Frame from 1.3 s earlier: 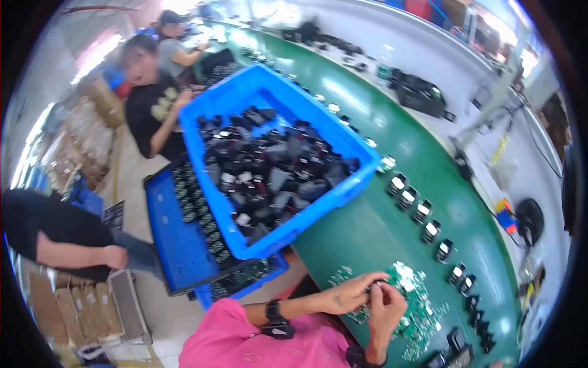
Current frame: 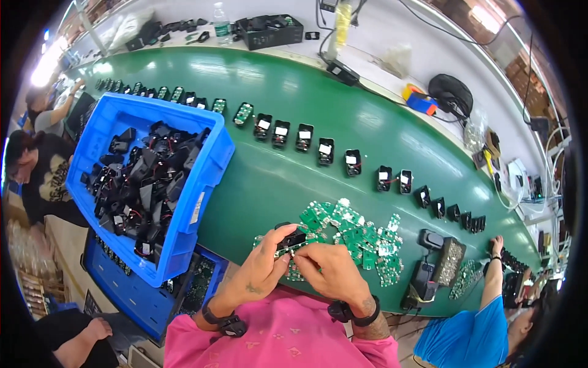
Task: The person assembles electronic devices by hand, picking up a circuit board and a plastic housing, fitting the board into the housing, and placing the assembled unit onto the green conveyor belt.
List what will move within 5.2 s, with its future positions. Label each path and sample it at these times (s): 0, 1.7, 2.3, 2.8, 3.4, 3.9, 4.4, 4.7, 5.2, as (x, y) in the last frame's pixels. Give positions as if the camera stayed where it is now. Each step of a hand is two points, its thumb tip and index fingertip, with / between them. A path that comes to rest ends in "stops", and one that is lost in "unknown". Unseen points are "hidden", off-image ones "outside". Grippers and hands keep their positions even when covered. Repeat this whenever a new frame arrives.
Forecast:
black plastic housing: (290, 239) (301, 232) (302, 237) (298, 243) (296, 239) (298, 230) (295, 231) (299, 232) (302, 220)
green circuit board: (290, 249) (305, 249) (301, 244) (298, 242) (296, 237) (296, 233) (295, 231) (300, 226) (302, 219)
left hand: (281, 254)/(289, 226) (298, 254)/(306, 230) (287, 247)/(296, 223) (290, 243)/(297, 225) (288, 241)/(294, 223) (292, 239)/(294, 220) (290, 227)/(297, 225) (293, 226)/(298, 231) (301, 228)/(309, 202)
right hand: (299, 259)/(300, 257) (304, 252)/(308, 263) (305, 245)/(310, 255) (302, 244)/(304, 220) (300, 239)/(299, 219) (304, 234)/(302, 215) (313, 236)/(307, 219) (312, 229)/(307, 221) (310, 239)/(312, 206)

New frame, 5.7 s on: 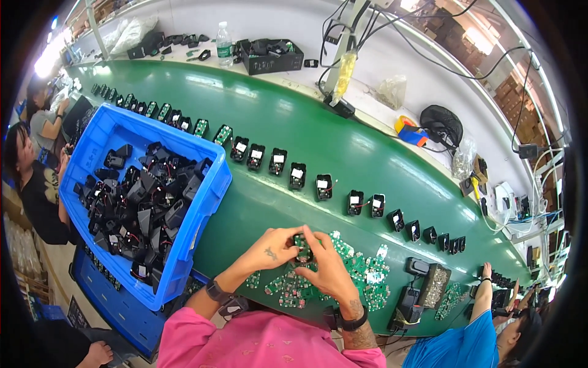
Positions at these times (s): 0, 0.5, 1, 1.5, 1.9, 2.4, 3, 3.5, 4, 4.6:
black plastic housing: (302, 247) (333, 211) (298, 168) (285, 166) stops
green circuit board: (301, 247) (333, 210) (297, 168) (285, 164) stops
black plastic housing: (298, 176) (296, 177) (222, 252) (224, 266) (248, 265) (272, 265) (276, 264) (287, 271) (294, 271) (295, 270)
green circuit board: (253, 279) (253, 279) (253, 279) (248, 277) (278, 269) (289, 278) (295, 280) (289, 286) (297, 285) (301, 282)
left hand: (297, 248)/(304, 227) (291, 190)/(295, 163) (227, 263)/(225, 242) (219, 266)/(228, 271) (264, 280)/(265, 276) (281, 284)/(285, 276) (284, 283)/(287, 277) (300, 301)/(292, 258) (300, 293)/(296, 257) (294, 278)/(294, 256)
right hand: (301, 266)/(307, 229) (325, 226)/(344, 196) (295, 186)/(305, 159) (256, 284)/(256, 267) (286, 264)/(280, 257) (293, 280)/(295, 268) (298, 277)/(299, 270) (293, 283)/(297, 274) (297, 280)/(306, 265) (304, 277)/(305, 272)

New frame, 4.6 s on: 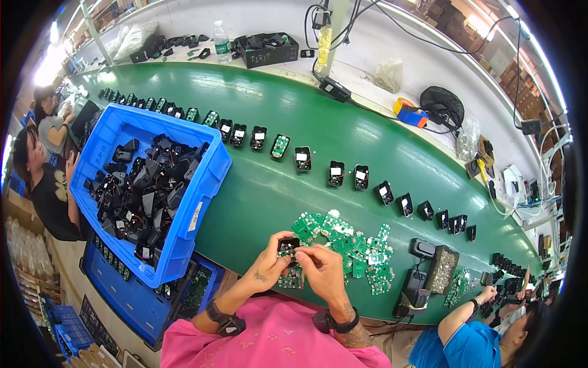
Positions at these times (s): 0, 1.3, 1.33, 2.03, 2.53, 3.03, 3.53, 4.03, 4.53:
black plastic housing: (288, 247) (293, 245) (293, 245) (273, 235) (273, 242) (291, 251) (272, 223) (273, 230) (294, 231)
green circuit board: (290, 256) (295, 256) (295, 256) (284, 244) (280, 248) (293, 259) (276, 235) (272, 237) (294, 235)
left hand: (289, 256)/(289, 235) (289, 259)/(290, 227) (290, 259)/(291, 227) (275, 248)/(274, 225) (280, 262)/(279, 229) (291, 263)/(299, 236) (277, 242)/(277, 214) (273, 239)/(266, 215) (286, 240)/(286, 215)
right hand: (298, 255)/(299, 250) (301, 265)/(301, 265) (301, 265)/(301, 265) (291, 251)/(295, 250) (287, 251)/(287, 247) (303, 248)/(302, 247) (288, 245)/(289, 248) (279, 239)/(284, 244) (301, 237)/(304, 241)

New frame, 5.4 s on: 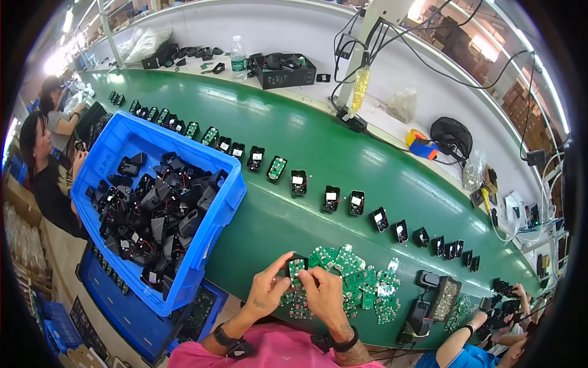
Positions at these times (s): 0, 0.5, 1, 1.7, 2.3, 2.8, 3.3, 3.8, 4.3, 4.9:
black plastic housing: (297, 269) (296, 270) (298, 269) (324, 260) (328, 212) (285, 173) stops
green circuit board: (297, 270) (296, 269) (298, 268) (324, 260) (327, 211) (285, 171) stops
black plastic housing: (299, 183) (299, 183) (299, 183) (299, 183) (288, 184) (244, 272) (284, 280) (285, 270) (300, 272) (310, 279)
green circuit board: hidden hidden hidden hidden hidden hidden (319, 258) (310, 268) (303, 282) (311, 285)
left hand: (287, 279)/(289, 253) (290, 276)/(289, 255) (291, 273)/(293, 257) (315, 258)/(317, 246) (288, 200)/(285, 168) (250, 286)/(253, 262) (294, 289)/(298, 288) (301, 277)/(302, 276) (313, 294)/(302, 260) (305, 291)/(309, 269)
right hand: (302, 273)/(305, 278) (301, 274)/(307, 283) (301, 270)/(301, 252) (315, 277)/(331, 244) (319, 230)/(337, 197) (300, 194)/(308, 172) (322, 263)/(326, 255) (319, 278)/(320, 272) (314, 291)/(313, 285) (322, 287)/(320, 280)

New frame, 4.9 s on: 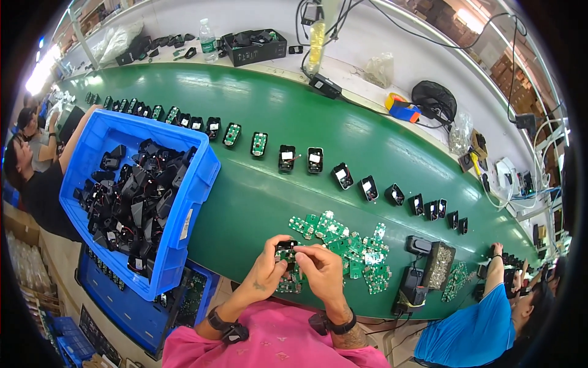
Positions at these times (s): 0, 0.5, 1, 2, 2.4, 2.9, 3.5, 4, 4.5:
left hand: (283, 262)/(285, 239) (285, 263)/(286, 240) (284, 260)/(286, 236) (282, 274)/(290, 248) (283, 258)/(286, 232) (290, 265)/(293, 233) (289, 252)/(291, 228) (287, 253)/(290, 230) (281, 249)/(280, 225)
right hand: (299, 256)/(296, 249) (292, 262)/(290, 253) (289, 262)/(288, 256) (296, 269)/(298, 268) (298, 256)/(302, 256) (298, 255)/(299, 256) (297, 251)/(301, 256) (291, 260)/(290, 265) (294, 248)/(301, 256)

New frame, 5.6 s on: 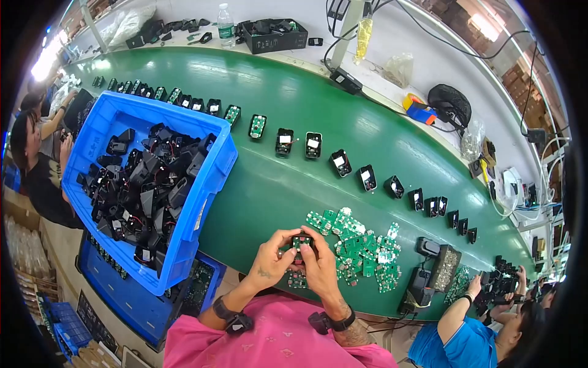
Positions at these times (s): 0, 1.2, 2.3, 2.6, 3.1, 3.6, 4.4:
black plastic housing: (302, 247) (257, 187) (275, 129) stops
green circuit board: (301, 245) (257, 186) (275, 127) stops
black plastic housing: (284, 142) (274, 141) (283, 271) (267, 270) (270, 237) (292, 241) (285, 242)
left hand: (294, 250)/(299, 231) (254, 189)/(256, 174) (278, 283)/(284, 252) (266, 283)/(270, 262) (276, 241)/(271, 224) (297, 248)/(295, 226) (288, 249)/(284, 227)
right hand: (304, 246)/(304, 229) (279, 148)/(283, 118) (283, 290)/(284, 259) (300, 287)/(300, 271) (306, 267)/(316, 242) (309, 240)/(321, 225) (323, 239)/(325, 231)

